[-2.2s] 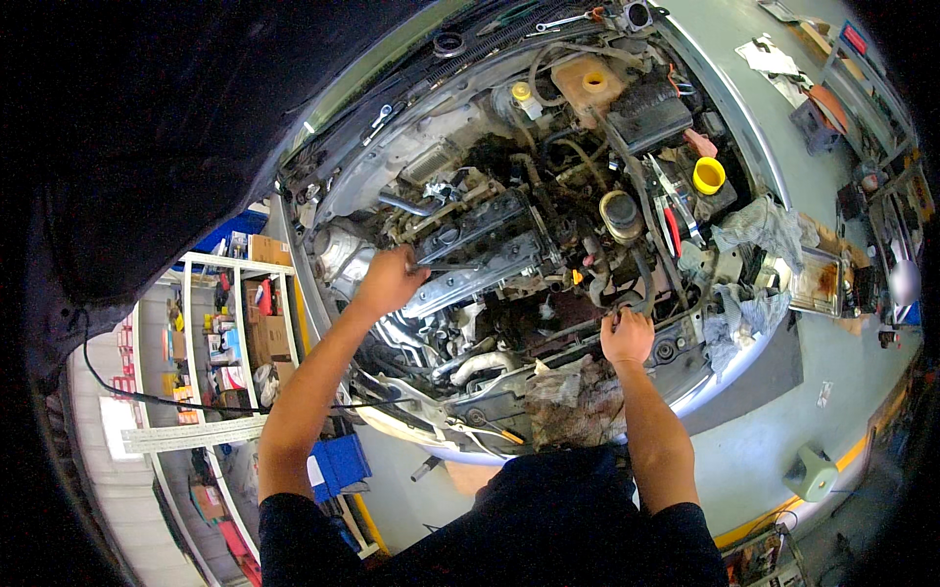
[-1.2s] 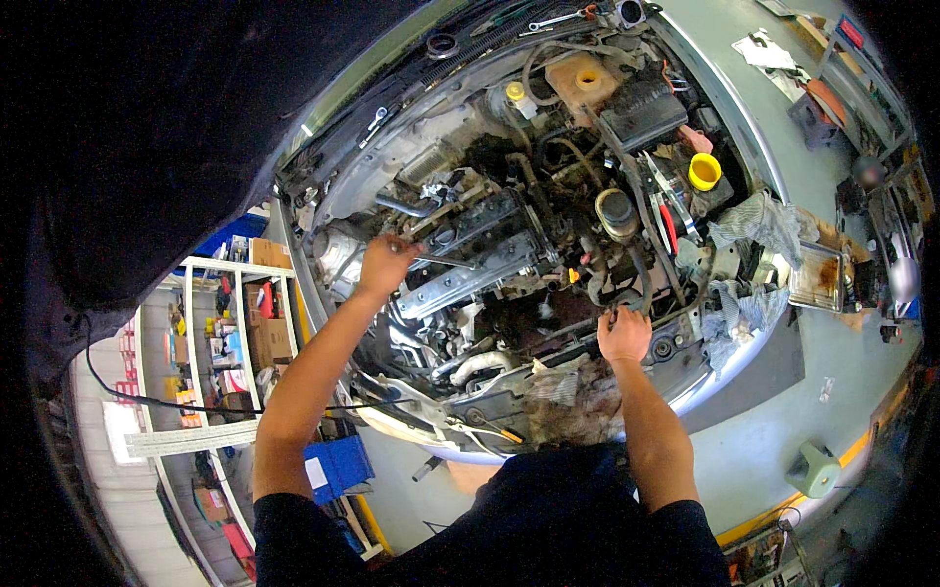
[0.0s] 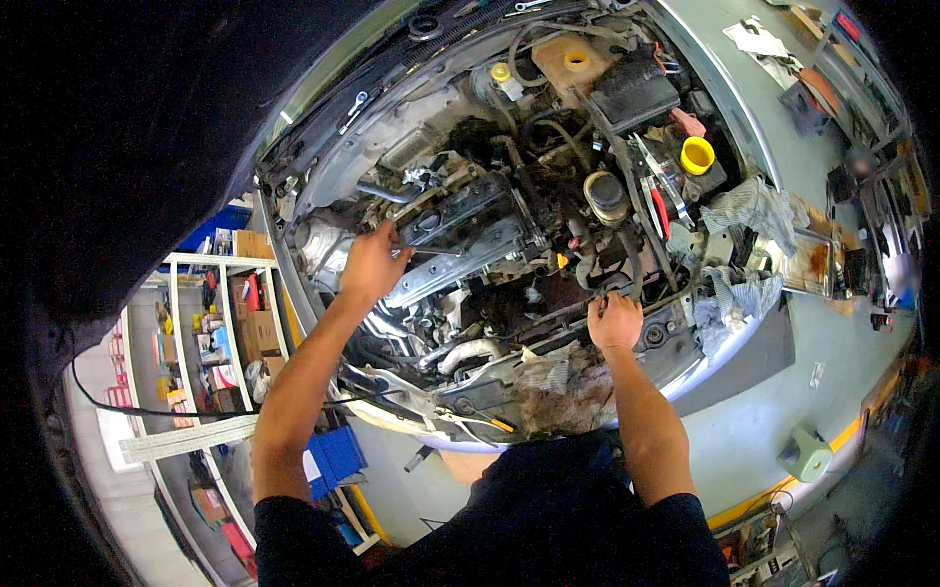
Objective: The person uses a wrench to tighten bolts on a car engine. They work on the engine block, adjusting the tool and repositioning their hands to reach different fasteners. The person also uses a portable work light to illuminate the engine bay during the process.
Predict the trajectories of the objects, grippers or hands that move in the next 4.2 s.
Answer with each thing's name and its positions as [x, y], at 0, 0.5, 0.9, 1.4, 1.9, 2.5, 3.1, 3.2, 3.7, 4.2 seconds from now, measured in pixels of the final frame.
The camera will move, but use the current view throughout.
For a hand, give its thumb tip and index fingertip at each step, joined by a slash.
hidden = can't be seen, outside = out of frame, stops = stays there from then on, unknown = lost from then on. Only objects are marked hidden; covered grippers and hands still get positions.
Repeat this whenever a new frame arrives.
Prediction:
ratchet wrench with long extension: [402, 247] [403, 184] [424, 182] [421, 177] [389, 178] [415, 175] stops
left hand: [410, 251]/[393, 241] [411, 185]/[389, 182] [430, 179]/[411, 175] [424, 176]/[406, 172] [392, 172]/[382, 178] [412, 166]/[395, 172] [423, 170]/[397, 169] [427, 179]/[405, 170] [425, 171]/[404, 168] [425, 169]/[405, 166]

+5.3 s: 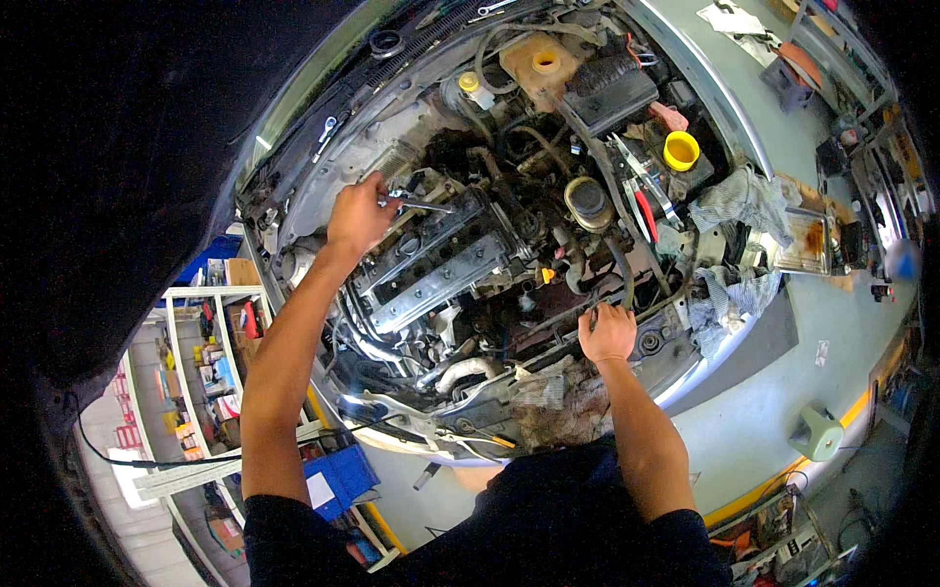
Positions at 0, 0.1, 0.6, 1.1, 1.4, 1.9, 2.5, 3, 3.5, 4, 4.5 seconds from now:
ratchet wrench with long extension: [394, 201] [395, 200] [410, 255] [418, 257] [416, 281] [414, 261] [421, 251] [419, 273] [406, 273] [401, 275] [372, 303]
left hand: [399, 203]/[380, 195] [398, 199]/[380, 192] [417, 255]/[397, 252] [442, 262]/[432, 251] [462, 272]/[453, 260] [432, 260]/[418, 254] [428, 255]/[415, 246] [418, 244]/[420, 244] [428, 262]/[417, 249] [421, 271]/[413, 256] [385, 298]/[374, 285]

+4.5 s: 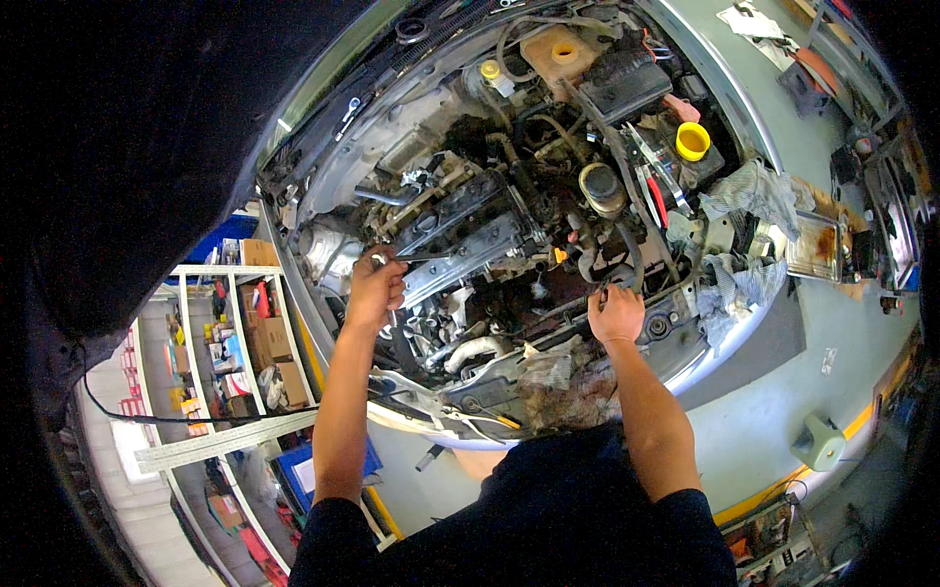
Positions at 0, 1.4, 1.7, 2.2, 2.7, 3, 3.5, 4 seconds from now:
ratchet wrench with long extension: [388, 273] [396, 277] [395, 280] [364, 300] [364, 304] [367, 303] [374, 292] [356, 305]
left hand: [401, 268]/[391, 255] [402, 254]/[389, 260] [403, 259]/[389, 258] [357, 282]/[350, 288] [359, 287]/[350, 295] [345, 280]/[347, 293] [366, 271]/[360, 283] [345, 285]/[340, 299]

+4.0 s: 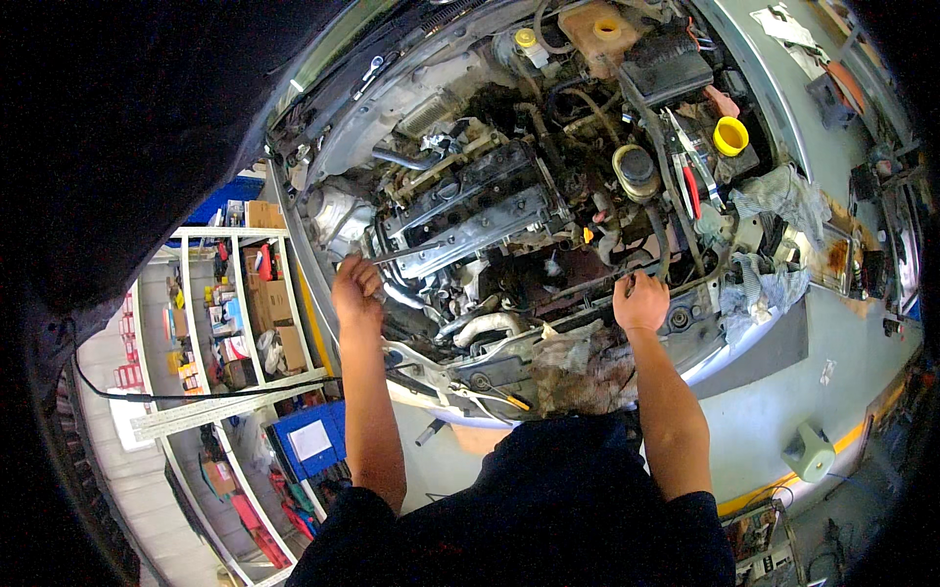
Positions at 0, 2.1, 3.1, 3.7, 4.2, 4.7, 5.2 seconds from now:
ratchet wrench with long extension: [369, 273] [364, 274] [348, 281] [333, 299] [329, 299] [354, 283] [352, 276]
left hand: [358, 252]/[352, 266] [342, 251]/[341, 261] [358, 276]/[349, 268] [336, 284]/[331, 285] [317, 278]/[311, 293] [327, 264]/[329, 274] [322, 265]/[325, 277]

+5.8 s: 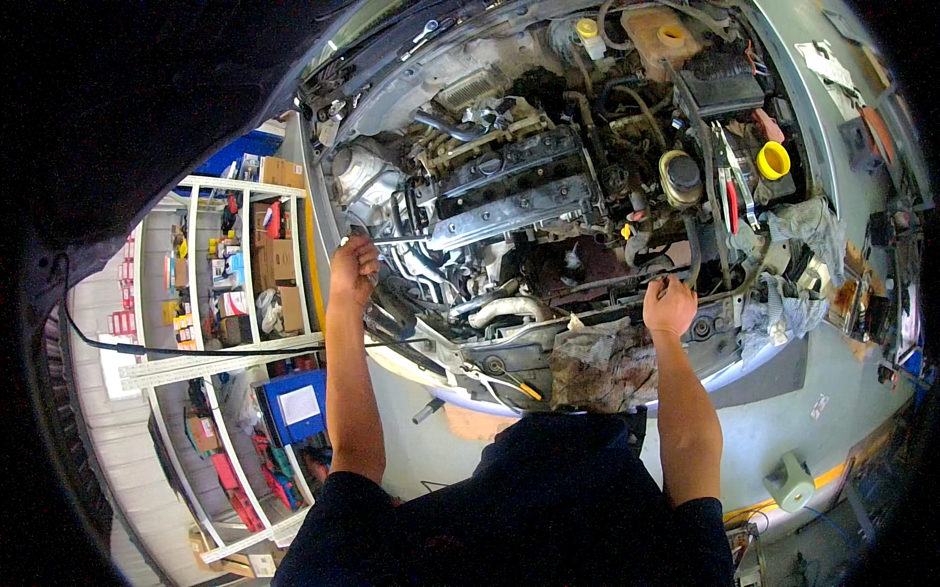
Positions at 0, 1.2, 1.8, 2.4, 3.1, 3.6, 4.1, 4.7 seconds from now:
ratchet wrench with long extension: [363, 255] [346, 227] [353, 213] [346, 230] [370, 190] [365, 192] [353, 199] [360, 194]
left hand: [364, 234]/[354, 243] [320, 201]/[334, 210] [329, 188]/[341, 195] [316, 206]/[329, 213] [345, 156]/[355, 171] [359, 171]/[359, 182] [355, 173]/[354, 182] [324, 189]/[333, 189]

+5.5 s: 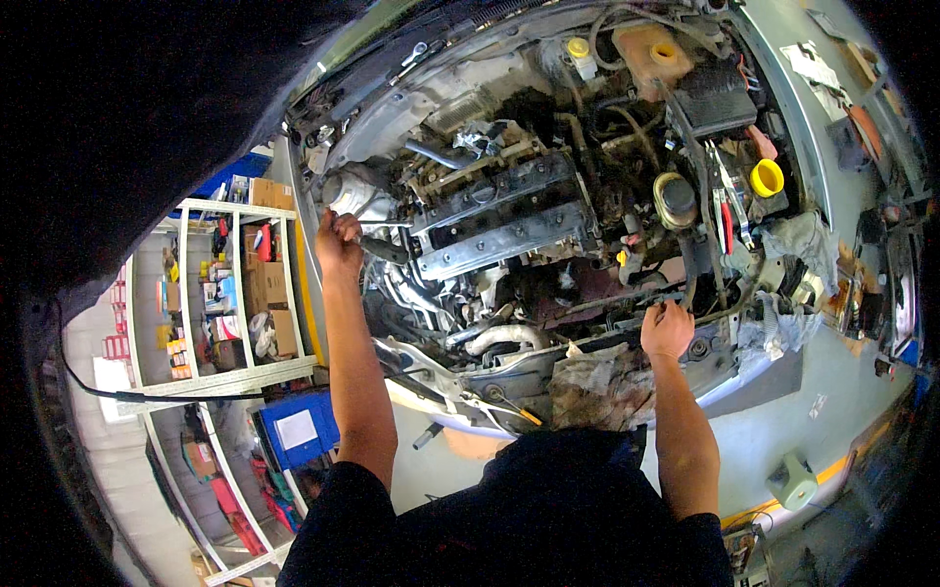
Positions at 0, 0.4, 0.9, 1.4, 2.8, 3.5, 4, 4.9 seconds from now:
ratchet wrench with long extension: [355, 236] [355, 239] [369, 236] [363, 235] [384, 213] [360, 223] [384, 206] hidden
left hand: [321, 209]/[330, 219] [314, 218]/[327, 221] [329, 211]/[343, 217] [326, 217]/[337, 223] [343, 185]/[362, 188] [341, 194]/[355, 203] [356, 175]/[376, 181] unknown

